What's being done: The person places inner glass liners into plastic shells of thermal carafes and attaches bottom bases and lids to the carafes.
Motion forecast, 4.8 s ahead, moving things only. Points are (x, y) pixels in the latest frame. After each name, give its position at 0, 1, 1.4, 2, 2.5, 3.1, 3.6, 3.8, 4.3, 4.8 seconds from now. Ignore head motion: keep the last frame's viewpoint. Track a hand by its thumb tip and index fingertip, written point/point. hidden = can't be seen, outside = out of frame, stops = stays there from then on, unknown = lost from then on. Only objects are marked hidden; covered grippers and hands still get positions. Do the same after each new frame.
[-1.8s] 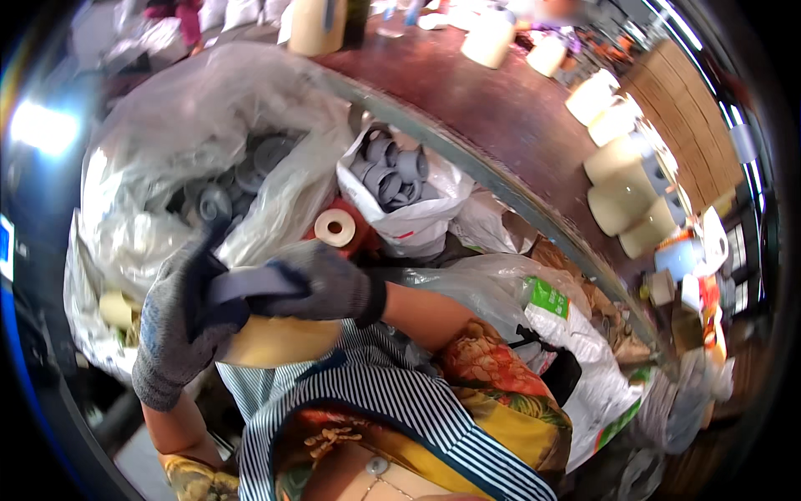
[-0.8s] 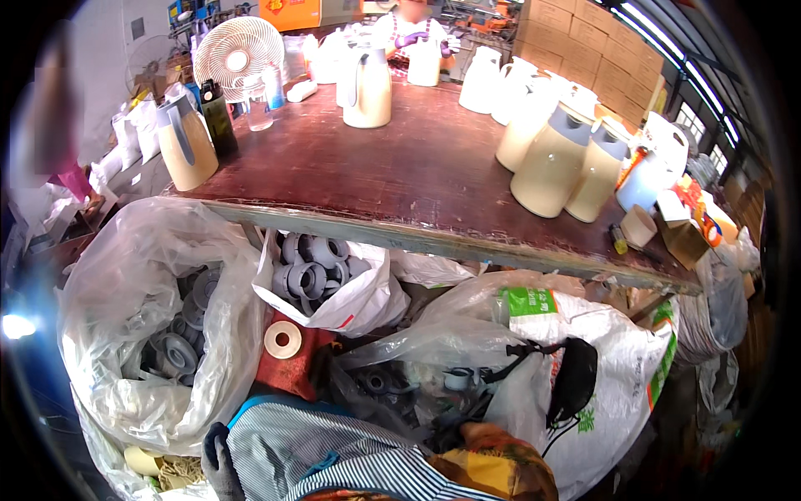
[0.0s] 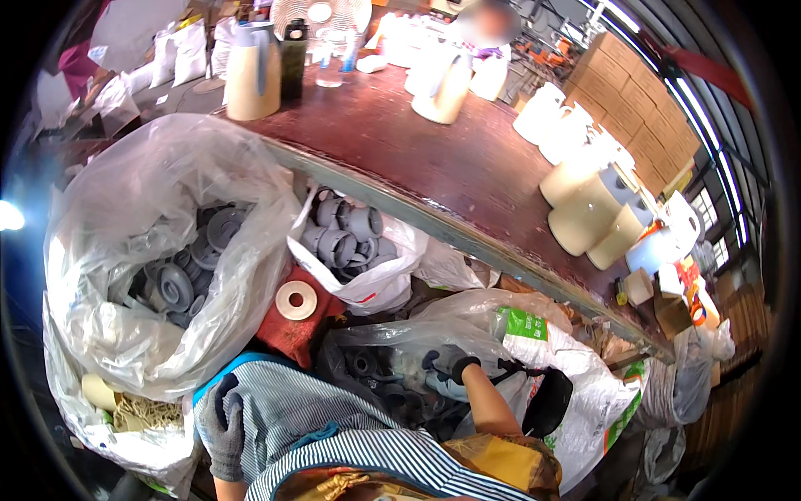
grey carafe top with handle: hidden (426, 354) (385, 341) (226, 398) (289, 283) (304, 280) (286, 282) (275, 291) (275, 298) (275, 298)
cream plastic carafe shell: hidden hidden hidden hidden hidden hidden hidden outside outside (183, 432)
left hand: (236, 400)/(227, 381) (237, 422)/(230, 400) (265, 413)/(250, 381) (189, 406)/(189, 386) (178, 433)/(185, 416) (142, 428)/(145, 416) outside outside outside (242, 451)/(195, 428)
right hand: (428, 365)/(428, 368) (456, 321)/(448, 318) (458, 330)/(453, 315) (276, 408)/(248, 367) (312, 307)/(311, 286) (311, 299)/(323, 286) (274, 303)/(268, 273) (262, 318)/(253, 290) (259, 362)/(243, 342) (245, 438)/(199, 366)

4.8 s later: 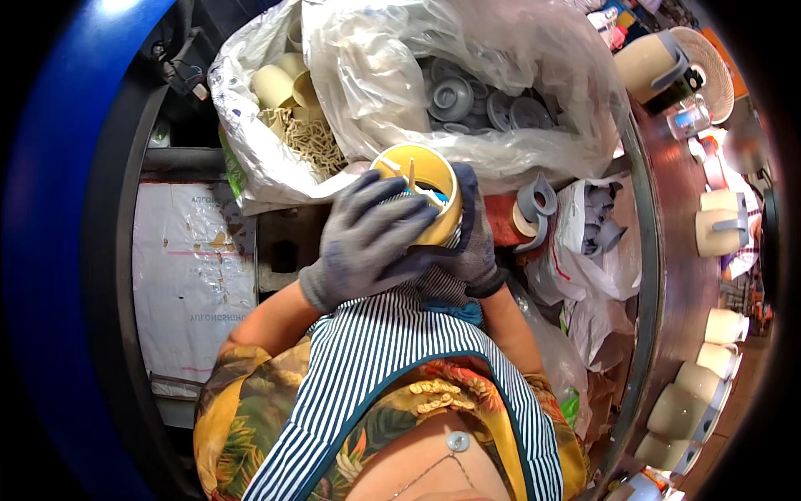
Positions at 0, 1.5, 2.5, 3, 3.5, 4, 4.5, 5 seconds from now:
grey carafe top with handle: (537, 202) (550, 199) (454, 186) (450, 204) (443, 205) (551, 189) (558, 193) (386, 143)
cream plastic carafe shell: (417, 194) (414, 245) (417, 251) (416, 262) (417, 262) (523, 216) (527, 204) (459, 159)
cream ring-shaped tapping tool: (523, 219) (523, 219) (523, 219) (523, 219) (526, 211) (606, 255) (607, 215) (527, 210)
left hand: (419, 260)/(431, 205) (419, 207)/(432, 185) (416, 171)/(438, 186) (432, 239)/(432, 190) (424, 215)/(424, 191) (531, 222)/(548, 165) (562, 146)/(563, 125) (396, 113)/(398, 86)
right hand: (414, 251)/(463, 172) (549, 221)/(562, 218) (492, 196)/(484, 198) (475, 215)/(476, 207) (506, 212)/(529, 201) (603, 260)/(628, 249) (609, 221)/(627, 208) (514, 213)/(528, 198)

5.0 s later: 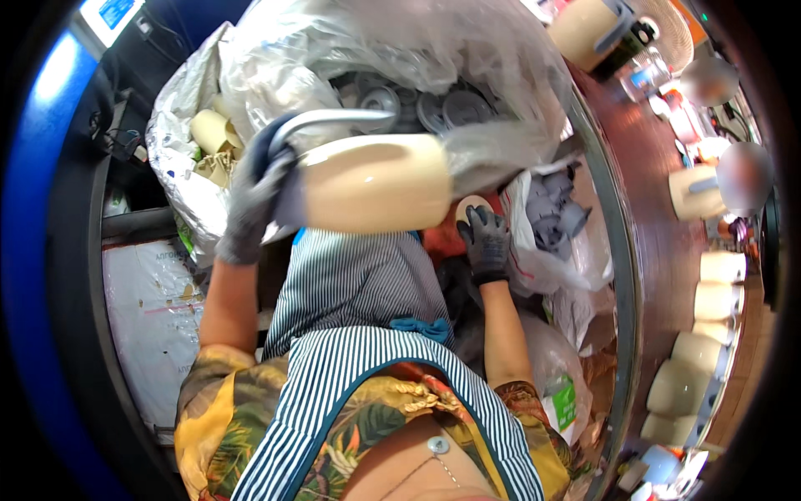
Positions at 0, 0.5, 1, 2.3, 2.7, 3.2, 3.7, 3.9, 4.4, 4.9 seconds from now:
grey carafe top with handle: (288, 190) (226, 245) (237, 253) (244, 278) (256, 281) (246, 277) (262, 272) (376, 295) hidden hidden
cream plastic carafe shell: (373, 184) (291, 203) (297, 209) (317, 243) (340, 253) (329, 261) (338, 295) (410, 274) hidden hidden
round grey carafe base: hidden hidden (419, 269) (420, 256) (433, 233) (419, 247) (410, 289) hidden hidden hidden
left hand: (294, 155)/(293, 124) (213, 205)/(214, 191) (217, 215)/(222, 201) (221, 239)/(234, 220) (234, 234)/(253, 215) (231, 220)/(250, 203) (287, 287)/(301, 233) (369, 322)/(412, 252) (365, 271)/(385, 218) (348, 261)/(365, 233)
right hand: (459, 219)/(472, 200) (382, 109)/(405, 88) (398, 296)/(414, 263) (414, 281)/(429, 251) (462, 273)/(449, 235) (444, 306)/(422, 236) (462, 264)/(439, 233) (401, 318)/(431, 275) (699, 258)/(709, 271) (434, 389)/(442, 387)

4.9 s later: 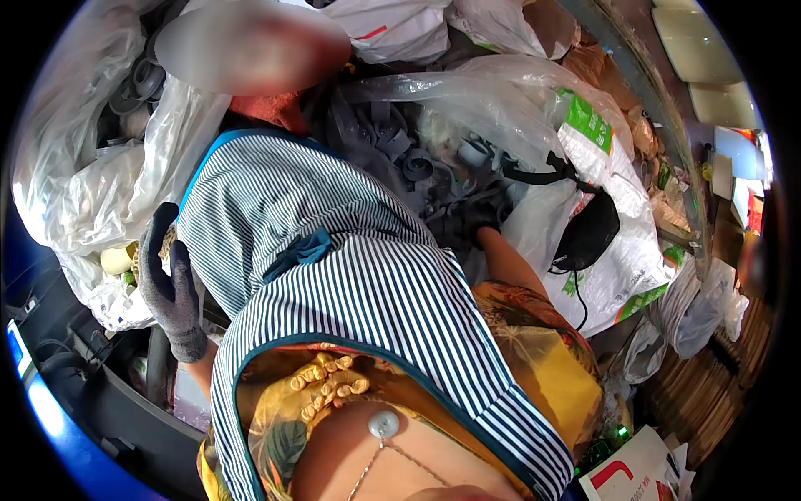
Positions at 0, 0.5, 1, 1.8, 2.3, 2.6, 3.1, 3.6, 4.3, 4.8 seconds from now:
grey carafe top with handle: hidden hidden (232, 122) (180, 191) (187, 152) (282, 22) (239, 59) stops
cream plastic carafe shell: hidden hidden hidden hidden hidden hidden hidden hidden (219, 375) (205, 338)
cream plastic sprue: hidden hidden hidden hidden hidden hidden hidden hidden (201, 368) (177, 342)
left hand: (174, 246)/(162, 214) (203, 243)/(194, 208) (144, 186)/(191, 138) (157, 187)/(180, 156) (151, 210)/(175, 178) (150, 280)/(152, 257) (196, 341)/(193, 335) (204, 346)/(202, 338) (214, 357)/(242, 377) (210, 334)/(185, 338)
right hand: (453, 205)/(461, 196) (435, 182)/(433, 165) (354, 207)/(329, 176) (193, 137)/(195, 186) (229, 135)/(217, 110) (308, 31)/(305, 25) (233, 110)/(214, 84) (212, 168)/(185, 157) (216, 159)/(195, 146) (220, 153)/(204, 139)

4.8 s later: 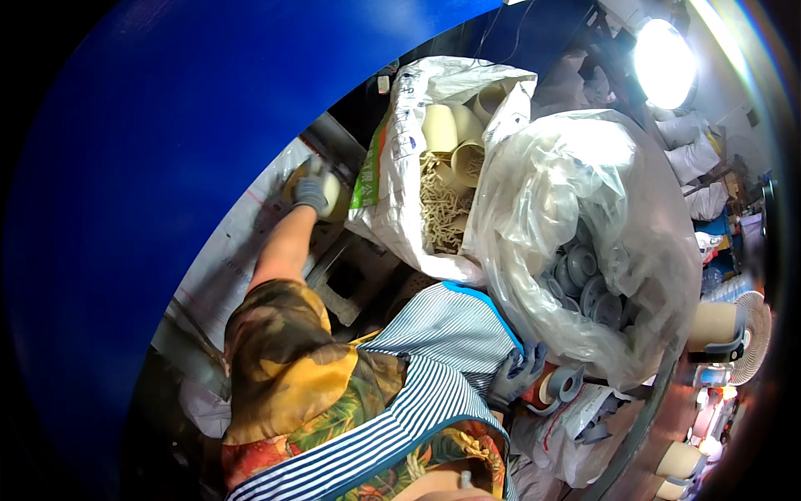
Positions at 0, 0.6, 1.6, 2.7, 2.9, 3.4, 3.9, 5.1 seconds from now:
cream ring-shaped tapping tool: (547, 388) (547, 388) (547, 388) (547, 388) (547, 388) (547, 388) (547, 388) (611, 384)
grey carafe top with handle: (566, 382) (566, 382) (566, 382) (539, 335) (539, 335) (528, 340) (519, 346) (570, 379)
cream plastic carafe shell: (318, 192) (508, 303) (502, 338) (478, 370) (475, 369) (472, 371) (467, 375) (543, 394)
cream plastic sprue: (363, 210) (526, 297) (489, 217) hidden hidden hidden hidden hidden
left hand: (321, 201)/(327, 166) (438, 286)/(448, 264) (496, 195)/(500, 203) (525, 303)/(534, 326) (520, 306)/(527, 323) (502, 330)/(526, 319) (496, 344)/(519, 344) (552, 398)/(595, 363)
right hand: (516, 355)/(531, 345) (486, 349)/(559, 310) (474, 364)/(533, 334) (573, 353)/(553, 349) (570, 351)/(549, 348) (551, 355)/(539, 355) (539, 359)/(528, 359) (607, 427)/(628, 423)

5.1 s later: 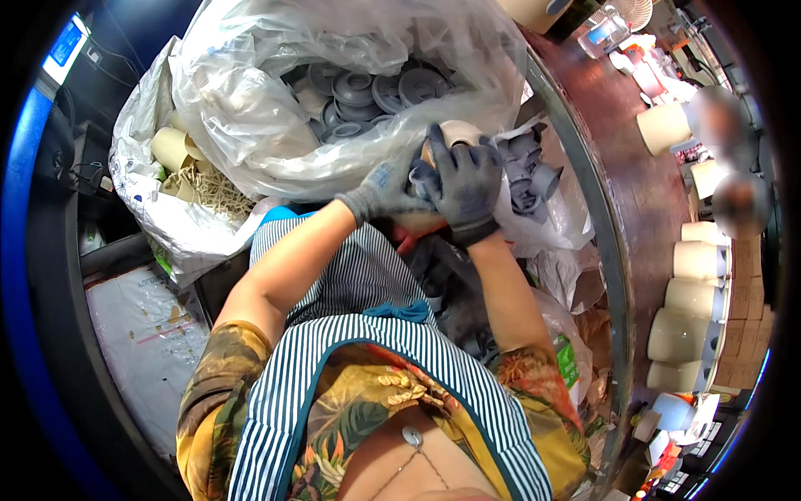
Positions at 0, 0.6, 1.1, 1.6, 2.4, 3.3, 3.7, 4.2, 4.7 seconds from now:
cream ring-shaped tapping tool: (454, 143) hidden hidden (441, 192) stops
grey carafe top with handle: (428, 179) (378, 149) (188, 275) (189, 279) (209, 293) (538, 165) hidden hidden hidden
cream plastic carafe shell: (422, 218) (409, 200) (252, 232) (249, 226) (272, 248) (503, 233) hidden hidden hidden
round grey carafe base: hidden hidden hidden (364, 231) (338, 215) hidden hidden hidden hidden
grey carafe top with handle: hidden hidden hidden hidden hidden hidden hidden (464, 342) (469, 315)
left hand: (435, 211)/(437, 140) (392, 171)/(406, 128) (173, 259)/(171, 246) (170, 249)/(170, 235) (183, 254)/(196, 234) (433, 276)/(458, 108) (383, 246)/(401, 212) (318, 253)/(322, 228) (360, 285)/(378, 256)
right hand: (512, 180)/(534, 151) (447, 227)/(454, 207) (330, 139)/(328, 115) (384, 213)/(391, 185) (364, 262)/(355, 199) (593, 261)/(586, 230) (674, 237)/(684, 244) (456, 348)/(474, 338) (467, 327)/(477, 305)

